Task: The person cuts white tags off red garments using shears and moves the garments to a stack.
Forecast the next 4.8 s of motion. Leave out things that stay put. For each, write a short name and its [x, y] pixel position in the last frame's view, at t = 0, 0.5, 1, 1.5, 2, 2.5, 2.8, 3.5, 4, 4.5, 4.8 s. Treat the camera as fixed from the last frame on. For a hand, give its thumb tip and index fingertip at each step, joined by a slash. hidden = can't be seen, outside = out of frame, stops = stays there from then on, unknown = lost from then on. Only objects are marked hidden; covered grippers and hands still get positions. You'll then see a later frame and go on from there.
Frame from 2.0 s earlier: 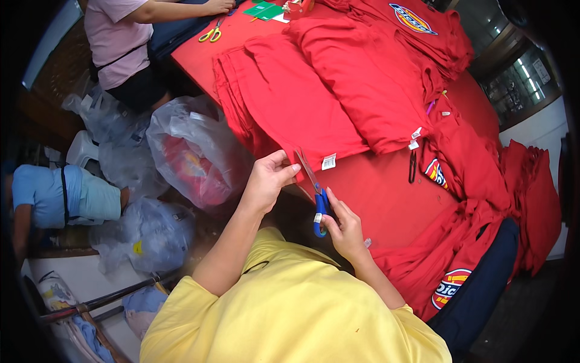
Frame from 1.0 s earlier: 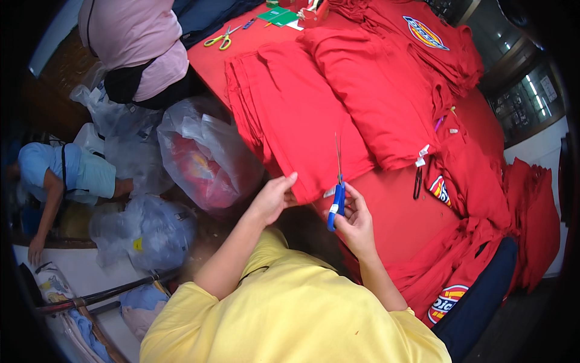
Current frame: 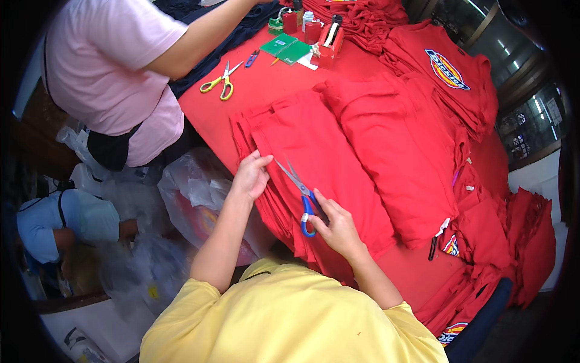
blue-handled shears: [305, 194] [299, 179] [300, 177] [303, 183] [303, 180] [308, 179] [308, 174] [325, 265] [470, 137] [434, 244] [368, 279]
red T-shirt: [328, 174] [326, 172] [327, 174] [328, 172] [328, 171] [330, 170] [329, 170] [315, 177] [370, 161] [411, 176] [411, 176]
red T-shirt: hidden hidden hidden hidden hidden hidden hidden hidden [330, 219] [337, 201] [342, 212]
left hand: [271, 155]/[273, 144] [278, 158]/[280, 143] [287, 170]/[285, 144] [285, 163]/[288, 142] [284, 160]/[288, 139] [290, 171]/[288, 144] [286, 173]/[284, 145] [252, 148]/[231, 129] [313, 257]/[307, 253] [324, 259]/[314, 262] [333, 288]/[322, 292]
right hand: [311, 219]/[318, 191] [304, 205]/[310, 178] [307, 201]/[308, 177] [309, 207]/[313, 180] [311, 204]/[314, 176] [318, 201]/[318, 176] [315, 199]/[315, 176] [332, 282]/[330, 258] [463, 140]/[467, 135] [428, 253]/[441, 236] [364, 298]/[372, 277]

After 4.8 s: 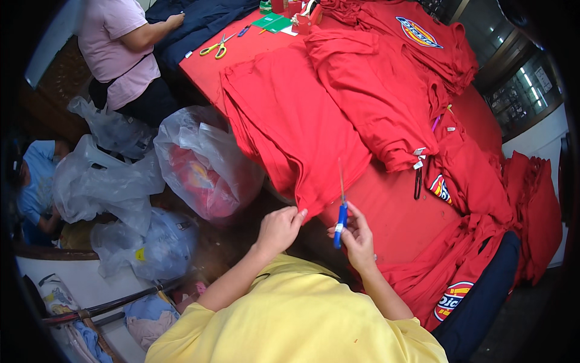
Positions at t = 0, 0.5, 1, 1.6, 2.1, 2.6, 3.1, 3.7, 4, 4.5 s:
blue-handled shears: [343, 205] [357, 209] [352, 209] [332, 220] [332, 216] [330, 213] [328, 212] [322, 200] [322, 198] [327, 157]
left hand: [305, 212]/[294, 221] [313, 159]/[308, 153] [309, 152]/[303, 162] [313, 185]/[318, 173] [315, 191]/[321, 175] [314, 196]/[318, 174] [309, 184]/[312, 169] [307, 180]/[310, 163] [297, 171]/[298, 151] [311, 182]/[313, 179]
right hand: [341, 228]/[348, 204] [352, 236]/[361, 207] [343, 237]/[355, 207] [332, 247]/[346, 218] [335, 243]/[342, 215] [331, 240]/[340, 212] [332, 238]/[337, 211] [327, 225]/[331, 198] [327, 223]/[328, 200] [320, 183]/[331, 157]

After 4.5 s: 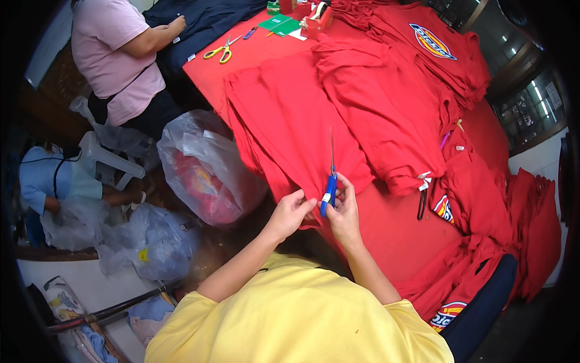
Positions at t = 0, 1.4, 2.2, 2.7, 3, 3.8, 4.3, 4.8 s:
blue-handled shears: [333, 176] [267, 115] [280, 126] [289, 129] [296, 162] [325, 165] [340, 189] [310, 206]
red T-shirt: [305, 136] [308, 128] [310, 126] [311, 128] [288, 123] [370, 105] stops
left hand: [315, 202]/[317, 198] [244, 93]/[247, 81] [252, 91]/[255, 81] [264, 102]/[268, 91] [209, 67]/[212, 69] [284, 196]/[271, 196] [283, 216]/[267, 226] [286, 166]/[291, 137]
right hand: [324, 203]/[336, 176] [274, 138]/[276, 114] [290, 145]/[287, 129] [294, 156]/[297, 129] [303, 196]/[313, 148] [329, 186]/[333, 158] [335, 213]/[347, 189] [304, 233]/[317, 208]

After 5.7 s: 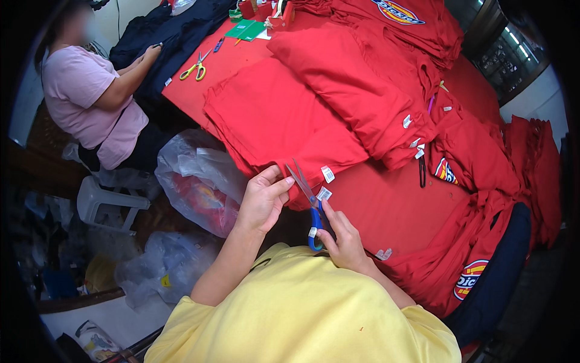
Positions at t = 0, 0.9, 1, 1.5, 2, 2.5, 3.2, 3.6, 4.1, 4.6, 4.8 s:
blue-handled shears: [315, 205] [312, 215] [311, 212] [312, 175] [307, 188] [258, 136] [252, 127] [254, 125] stops
red T-shirt: [285, 124] [285, 129] [284, 130] [281, 132] [283, 131] [284, 123] [280, 116] [279, 113] stops
left hand: [290, 178]/[294, 163] [289, 191]/[289, 172] [291, 196]/[291, 176] [299, 204]/[302, 199] [228, 127]/[230, 126] [232, 122]/[234, 113] [236, 120]/[234, 105] [230, 108]/[231, 96] [227, 105]/[230, 95] [229, 104]/[232, 94] [224, 102]/[226, 92]
right hand: [320, 231]/[327, 200] [325, 238]/[323, 210] [323, 235]/[320, 207] [313, 204]/[320, 175] [319, 205]/[314, 180] [267, 159]/[270, 134] [264, 145]/[263, 123] [264, 144]/[263, 119] stops

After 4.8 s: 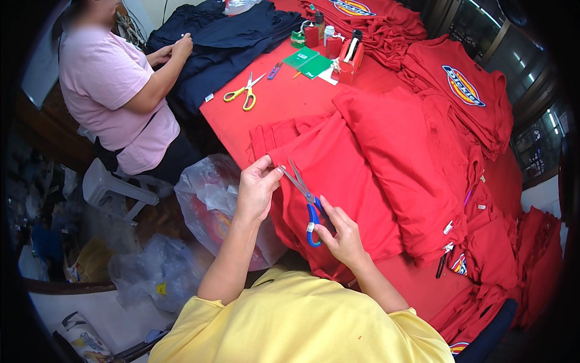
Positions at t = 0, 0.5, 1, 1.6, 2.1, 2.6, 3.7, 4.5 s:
blue-handled shears: [311, 201] [313, 196] [311, 195] [313, 195] [313, 199] [313, 198] [327, 253] [354, 245]
red T-shirt: [339, 189] [339, 189] [339, 189] [339, 189] [340, 188] [343, 190] [328, 191] [408, 175]
left hand: [282, 168]/[285, 154] [289, 172]/[289, 154] [283, 169]/[285, 155] [292, 181]/[293, 161] [285, 173]/[285, 158] [293, 181]/[295, 163] [266, 131]/[256, 129] [323, 267]/[314, 266]
right hand: [316, 225]/[323, 197] [318, 221]/[322, 194] [317, 220]/[321, 193] [324, 217]/[324, 192] [320, 224]/[324, 198] [316, 223]/[325, 195] [332, 270]/[333, 246] [354, 264]/[362, 241]

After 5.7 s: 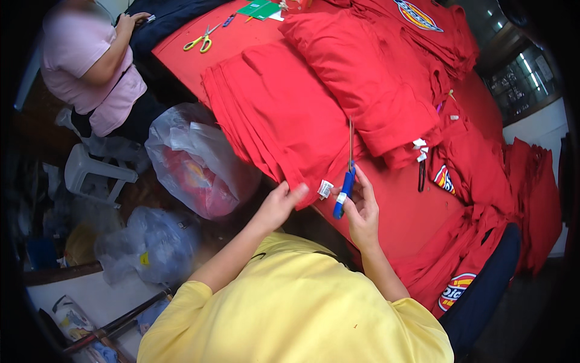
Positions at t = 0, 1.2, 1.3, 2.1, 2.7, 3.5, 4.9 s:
blue-handled shears: [350, 172] [321, 205] [321, 203] [321, 202] [319, 197] [316, 181] [366, 126]
red T-shirt: [297, 118] [296, 114] [296, 114] [294, 112] [292, 112] [287, 111] [315, 65]
left hand: [304, 188]/[307, 182] [301, 180]/[304, 166] [303, 180]/[306, 166] [306, 187]/[308, 164] [300, 182]/[303, 159] [239, 72]/[249, 73] outside
right hand: [342, 198]/[355, 167] [324, 230]/[334, 200] [324, 231]/[333, 200] [325, 228]/[331, 198] [324, 221]/[327, 194] [327, 204]/[325, 175] [368, 141]/[376, 109]

